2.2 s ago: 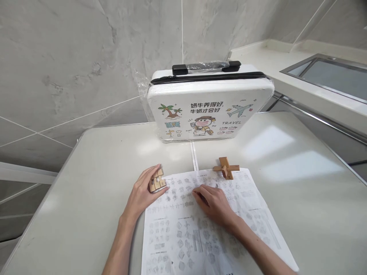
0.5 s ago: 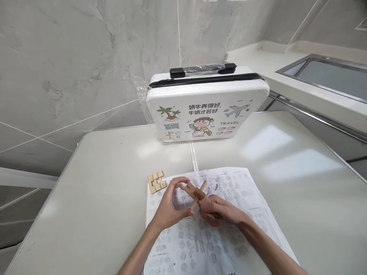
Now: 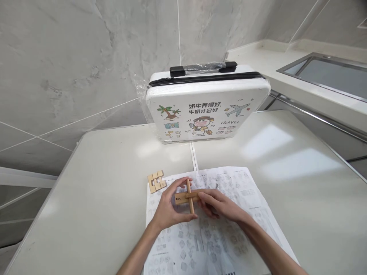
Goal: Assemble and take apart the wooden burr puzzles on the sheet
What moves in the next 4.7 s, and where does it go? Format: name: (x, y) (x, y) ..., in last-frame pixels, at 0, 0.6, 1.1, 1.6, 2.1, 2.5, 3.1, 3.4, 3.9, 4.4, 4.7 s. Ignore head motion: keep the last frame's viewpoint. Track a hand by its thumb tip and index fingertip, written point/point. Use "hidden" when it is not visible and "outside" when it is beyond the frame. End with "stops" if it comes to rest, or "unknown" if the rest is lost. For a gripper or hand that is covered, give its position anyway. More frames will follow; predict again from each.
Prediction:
brown wooden slat with C-shaped notch: (189, 196) (189, 196) (189, 194) (184, 192) (185, 198) (186, 203) stops
brown wooden slat with side notch: (186, 198) (186, 198) (186, 196) (197, 174) (196, 177) (194, 181) (189, 193) stops
brown wooden slat with oval slot: (190, 197) (192, 197) (193, 196) (202, 176) (201, 180) (199, 183) (192, 194) (194, 198) (199, 199) stops
left hand: (199, 219)/(190, 179) (202, 219)/(191, 179) (201, 218)/(195, 187) (188, 192)/(188, 187) (186, 190)/(186, 181) (186, 188)/(187, 186) (181, 185)/(185, 187) stops
right hand: (198, 193)/(201, 209) (199, 191)/(197, 194) (201, 188)/(201, 196) (211, 176)/(209, 183) (210, 179)/(208, 185) (208, 181)/(207, 186) (201, 192)/(195, 187) (205, 201)/(193, 190) (204, 197)/(198, 193) (203, 195)/(202, 194) (204, 198)/(202, 194)

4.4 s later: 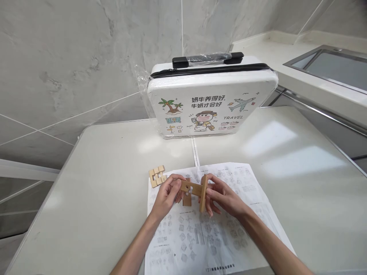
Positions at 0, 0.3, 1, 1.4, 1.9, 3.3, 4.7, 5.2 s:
brown wooden slat with C-shaped notch: (187, 198) (187, 198) (187, 198) (187, 198) (187, 198) (188, 194) (177, 173) (177, 173)
brown wooden slat with side notch: (193, 189) (192, 188) (192, 188) (179, 194) (179, 200) (182, 200) (170, 176) (170, 177)
brown wooden slat with oval slot: (204, 194) (203, 194) (208, 194) (201, 186) (197, 184) (195, 192) (185, 173) (185, 173)
left hand: (182, 180)/(186, 183) (182, 180)/(186, 183) (180, 180)/(184, 181) (173, 178)/(176, 187) (180, 181)/(182, 182) (200, 214)/(195, 176) (169, 173)/(165, 161) (167, 174)/(166, 166)
right hand: (204, 190)/(202, 188) (205, 193)/(203, 189) (204, 189)/(205, 188) (202, 186)/(199, 172) (200, 187)/(196, 175) (199, 189)/(194, 185) (198, 191)/(188, 185) (198, 191)/(188, 185)

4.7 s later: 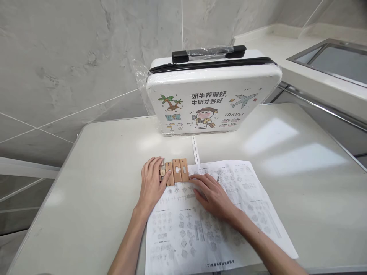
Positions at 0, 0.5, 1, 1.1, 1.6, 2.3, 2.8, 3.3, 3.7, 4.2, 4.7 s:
left hand: (169, 171)/(165, 158) (167, 172)/(165, 164) (162, 171)/(164, 167) (163, 172)/(165, 168) (150, 165)/(155, 162) (152, 167)/(153, 159) (141, 164)/(149, 161) (141, 165)/(149, 161) (142, 164)/(150, 161) (143, 164)/(151, 162) (167, 183)/(161, 166)

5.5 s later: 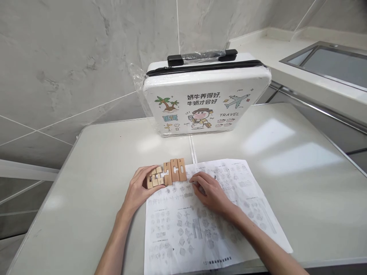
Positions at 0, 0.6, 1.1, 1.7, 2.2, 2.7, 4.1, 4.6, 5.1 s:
pale notched wooden block: (149, 180) (187, 187) (207, 195) (203, 194) (202, 193) (203, 201) (199, 195) (203, 204) (204, 205)
pale notched wooden block: (154, 178) (192, 184) (212, 194) (212, 189) (212, 189) (212, 189) (211, 201) (210, 201) (207, 204)
pale notched wooden block: (159, 176) (199, 180) (229, 179) (228, 187) (205, 202) (201, 196) (198, 190) (200, 198) (200, 199)
left hand: (165, 185)/(158, 167) (202, 193)/(199, 169) (224, 208)/(222, 177) (216, 217)/(206, 182) (210, 217)/(204, 185) (209, 222)/(204, 188) (209, 212)/(200, 182) (212, 221)/(206, 190) (212, 224)/(207, 191)
right hand: (197, 184)/(190, 184) (197, 187)/(195, 186) (232, 188)/(227, 185) (230, 196)/(224, 194) (212, 203)/(207, 201) (210, 195)/(210, 202) (213, 204)/(207, 196) (214, 206)/(211, 201) (215, 208)/(211, 199)

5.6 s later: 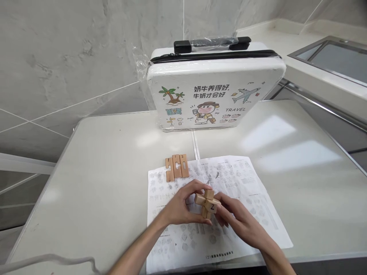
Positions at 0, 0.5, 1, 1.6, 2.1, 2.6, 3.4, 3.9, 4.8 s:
brown wooden slat with C-shaped notch: (177, 167) (177, 167) (177, 167) (177, 167) (177, 167) (177, 166) (187, 179) (205, 197) (203, 194)
brown wooden slat with side notch: (170, 170) (170, 170) (170, 170) (170, 170) (170, 170) (171, 172) hidden hidden (187, 187)
brown wooden slat with oval slot: (184, 166) (184, 166) (184, 166) (184, 166) (184, 166) (184, 166) (191, 175) (206, 192) (213, 194)
pale notched wooden block: (208, 205) (234, 171) (244, 158) stops
pale notched wooden block: (211, 206) (235, 173) (243, 158) stops
pale notched wooden block: (204, 201) (231, 170) (245, 158) (245, 157) (248, 158) stops
left hand: (212, 231)/(212, 191) (213, 215)/(203, 171) (211, 206)/(208, 182) (210, 205)/(209, 184) (203, 195)/(204, 189) (188, 184)/(179, 153) (196, 191)/(193, 161) (213, 216)/(212, 177) (184, 193)/(185, 195)
right hand: (214, 203)/(215, 216) (239, 175)/(238, 185) (247, 162)/(250, 168) (247, 160)/(250, 170) (244, 179)/(245, 185) (227, 190)/(229, 198) (227, 189)/(227, 196) (222, 194)/(223, 199) (215, 206)/(214, 183)

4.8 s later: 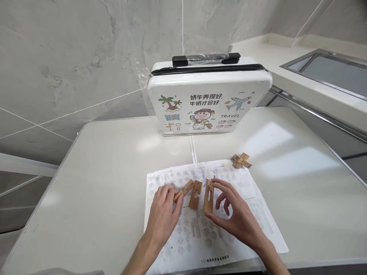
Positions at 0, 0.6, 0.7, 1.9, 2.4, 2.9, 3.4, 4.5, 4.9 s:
brown wooden slat with side notch: (184, 190) (189, 211) (189, 212) (193, 201) (194, 198) (202, 195) (201, 194) (193, 200) (183, 192)
brown wooden slat with oval slot: (209, 197) (205, 209) (206, 212) (203, 185) (197, 187) (192, 192) (190, 196) (186, 202) (181, 199)
left hand: (181, 195)/(182, 198) (183, 206)/(183, 219) (183, 208)/(183, 222) (190, 200)/(194, 210) (192, 197)/(197, 208) (193, 199)/(196, 212) (192, 203)/(199, 206) (192, 208)/(195, 211) (180, 203)/(182, 210)
right hand: (210, 209)/(210, 185) (206, 233)/(206, 193) (205, 237)/(205, 196) (212, 208)/(207, 188) (205, 210)/(201, 189) (202, 214)/(197, 194) (202, 213)/(196, 199) (199, 214)/(190, 201) (202, 211)/(197, 195)

